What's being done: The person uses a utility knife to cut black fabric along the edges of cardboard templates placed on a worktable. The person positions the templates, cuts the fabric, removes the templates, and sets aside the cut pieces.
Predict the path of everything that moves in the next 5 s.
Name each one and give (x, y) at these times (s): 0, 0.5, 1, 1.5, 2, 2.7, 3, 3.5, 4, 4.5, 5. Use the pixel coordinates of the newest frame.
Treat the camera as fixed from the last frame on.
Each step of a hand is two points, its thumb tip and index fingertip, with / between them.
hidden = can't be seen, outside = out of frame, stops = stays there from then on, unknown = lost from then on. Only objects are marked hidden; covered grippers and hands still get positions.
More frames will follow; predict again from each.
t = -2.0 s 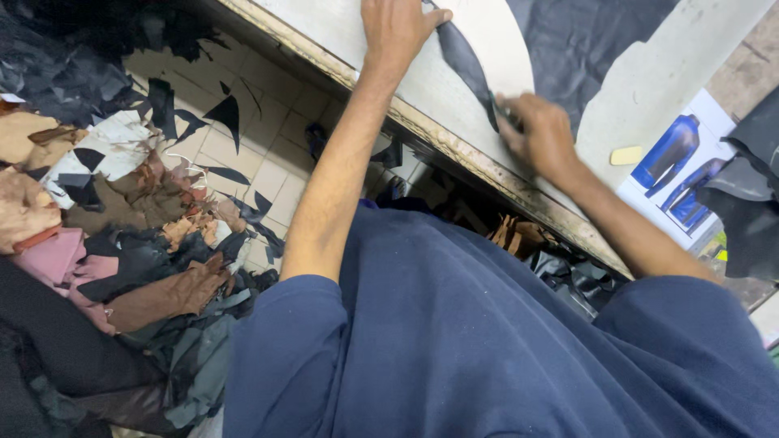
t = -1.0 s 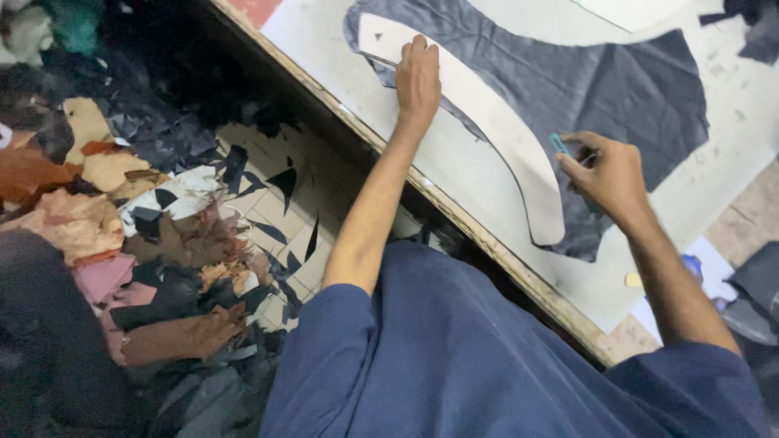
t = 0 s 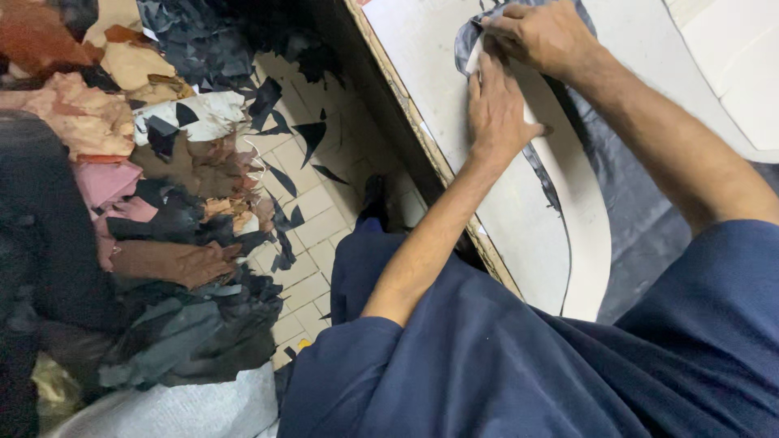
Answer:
teal utility knife: (497, 29) (532, 58) (585, 141) (606, 210) (606, 210) (588, 316) (566, 358) (575, 333) (657, 348) (584, 303) (507, 256)
left hand: (550, 130)/(500, 62) (548, 129)/(493, 52) (547, 123)/(494, 55) (548, 123)/(508, 65) (578, 287)/(584, 212) (573, 283)/(580, 210) (572, 283)/(581, 215) (563, 307)/(587, 291) (557, 312)/(583, 303) (560, 313)/(586, 301) (479, 61)/(484, 39)
right hand: (495, 43)/(492, 22) (529, 72)/(527, 52) (580, 149)/(580, 130) (599, 216)/(604, 195) (597, 214)/(603, 197) (583, 317)/(591, 303) (562, 356)/(573, 343) (584, 349)/(579, 332) (605, 339)/(600, 325) (601, 374)/(602, 365) (498, 268)/(512, 249)

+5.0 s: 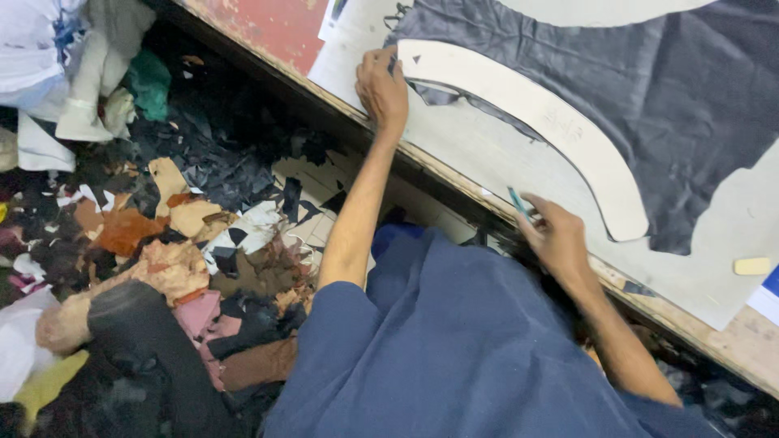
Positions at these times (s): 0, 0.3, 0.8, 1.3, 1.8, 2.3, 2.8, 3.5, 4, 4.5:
teal utility knife: (522, 204) (407, 68) (408, 81) (608, 146) (762, 181) (573, 191) (443, 126) (720, 58) (706, 69) (769, 179)
curved cardboard template, one side plain and one printed blue: (548, 113) (548, 113) (548, 113) (513, 87) (707, 78) outside outside outside (707, 14) (710, 12)
large black leather sheet: (657, 91) (657, 91) (657, 91) (657, 91) (657, 91) (657, 91) (657, 91) (657, 91) (642, 85) (660, 104)
curved black leather strip: hidden hidden hidden hidden (547, 120) (516, 113) (503, 115) outside hidden hidden
left hand: (408, 64)/(402, 47) (391, 37)/(387, 19) (399, 48)/(393, 32) (412, 76)/(407, 42) (420, 60)/(409, 47) (382, 40)/(371, 35) outside outside (416, 36)/(400, 28) (407, 41)/(397, 38)
right hand: (519, 219)/(523, 197) (405, 72)/(408, 50) (406, 92)/(408, 75) (567, 163)/(609, 131) (722, 195)/(765, 179) (570, 204)/(575, 178) (459, 137)/(455, 122) (667, 63)/(684, 59) (740, 58)/(753, 35) outside

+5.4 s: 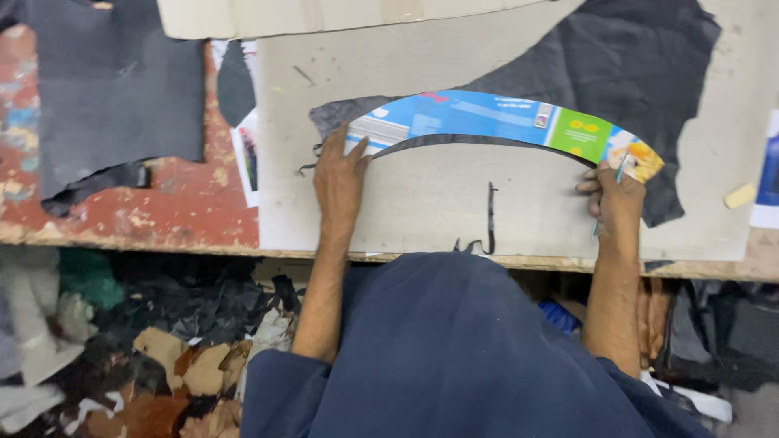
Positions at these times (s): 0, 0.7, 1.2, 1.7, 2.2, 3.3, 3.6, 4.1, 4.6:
teal utility knife: (616, 180) (640, 188) (625, 180) (628, 180) (632, 188) (629, 186) (646, 184) (631, 180) (635, 176)
curved cardboard template, one side plain and one printed blue: (505, 118) (512, 120) (508, 119) (505, 115) (503, 117) (498, 115) (491, 115) (492, 105) (492, 105)
left hand: (366, 160)/(363, 138) (365, 159)/(364, 139) (363, 158)/(361, 139) (337, 151)/(332, 133) (395, 142)/(397, 120) (423, 149)/(446, 113) (468, 130)/(441, 116) (532, 131)/(453, 101) (548, 134)/(486, 95)
right hand: (609, 160)/(594, 172) (623, 188)/(634, 167) (620, 189)/(628, 161) (621, 188)/(625, 163) (626, 190)/(628, 165) (619, 187)/(624, 163) (626, 194)/(635, 165) (615, 190)/(627, 159) (615, 185)/(630, 156)

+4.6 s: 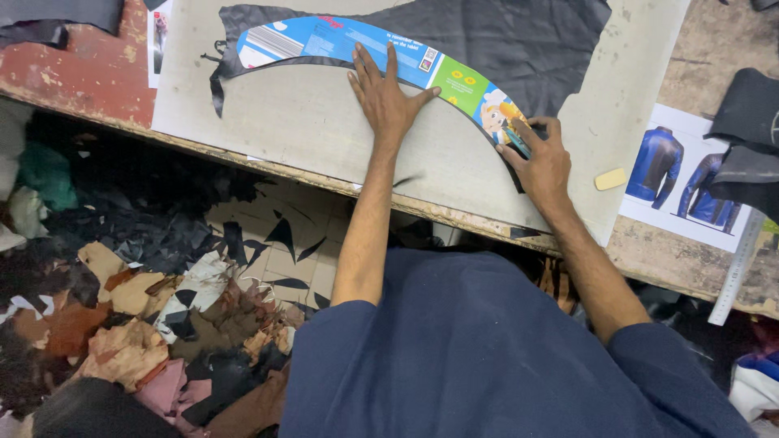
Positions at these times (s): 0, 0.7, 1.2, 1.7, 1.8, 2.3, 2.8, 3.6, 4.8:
teal utility knife: (517, 144) (464, 100) (477, 110) (514, 161) (515, 153) (571, 112) (629, 179) (479, 66) (335, 47)
small squarish black leather offcut: hidden hidden hidden hidden (529, 173) (535, 161) (538, 209) hidden hidden
left hand: (446, 88)/(388, 35) (434, 79)/(389, 33) (435, 79)/(391, 30) (433, 83)/(390, 36) (433, 83)/(389, 35) (436, 80)/(389, 33) (437, 79)/(390, 33) (244, 26)/(254, 17) (284, 43)/(286, 38)
right hand: (499, 150)/(515, 123) (466, 107)/(461, 92) (475, 119)/(468, 105) (521, 172)/(514, 157) (524, 165)/(515, 153) (577, 128)/(556, 119) (568, 195)/(552, 193) (489, 78)/(479, 57) (345, 54)/(322, 50)

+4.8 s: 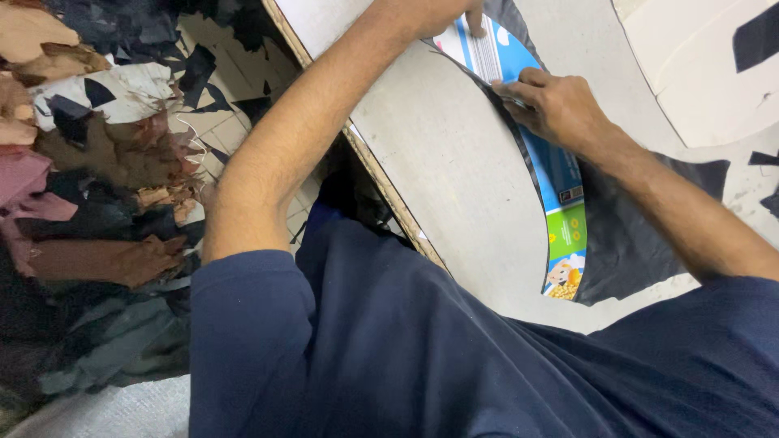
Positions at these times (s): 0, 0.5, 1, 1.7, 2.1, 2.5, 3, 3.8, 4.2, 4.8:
teal utility knife: (511, 95) (550, 190) (551, 273) outside (493, 14) (552, 79) (582, 175) (588, 229) (560, 312) (497, 254)
right hand: (511, 108)/(498, 84) (542, 189)/(541, 169) (555, 270)/(555, 253) (483, 14)/outside (498, 24)/(493, 0) (546, 85)/(544, 58) (571, 172)/(576, 148) (576, 226)/(580, 207) (550, 307)/(560, 292) (485, 251)/(502, 234)

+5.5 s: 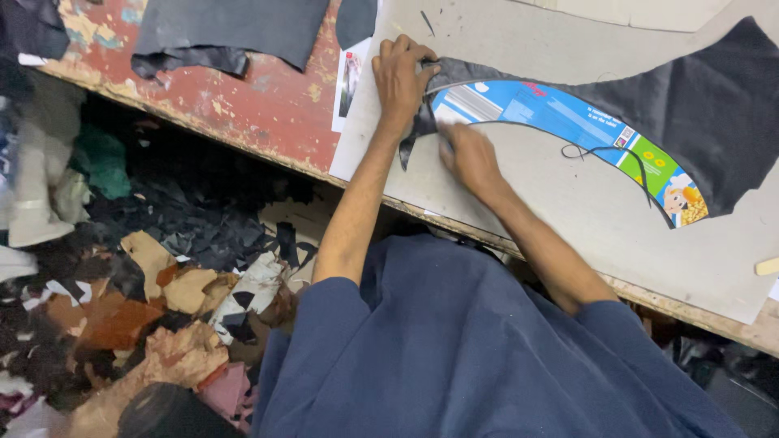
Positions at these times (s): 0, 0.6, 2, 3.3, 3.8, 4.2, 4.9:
teal utility knife: (446, 140) (639, 166) (751, 179) stops
curved cardboard template, one side plain and one printed blue: (578, 122) (578, 122) outside hidden hidden hidden hidden
large black leather sheet: (694, 109) (605, 98) (659, 103) stops
curved black leather strip: outside outside outside (651, 109) (518, 160) (538, 163) (635, 281)
curved black leather strip: hidden hidden (490, 107) (556, 168) (537, 142) (525, 143) (598, 279)
left hand: (439, 69)/(434, 56) outside (441, 104)/(423, 96) outside/(768, 88) (402, 164)/(384, 158) (411, 176)/(403, 170) (496, 186)/(496, 181)
right hand: (442, 148)/(440, 128) (612, 182)/(642, 151) outside (627, 187)/(631, 165) (629, 179)/(653, 171) (646, 187)/(663, 192) (732, 345)/(746, 348)

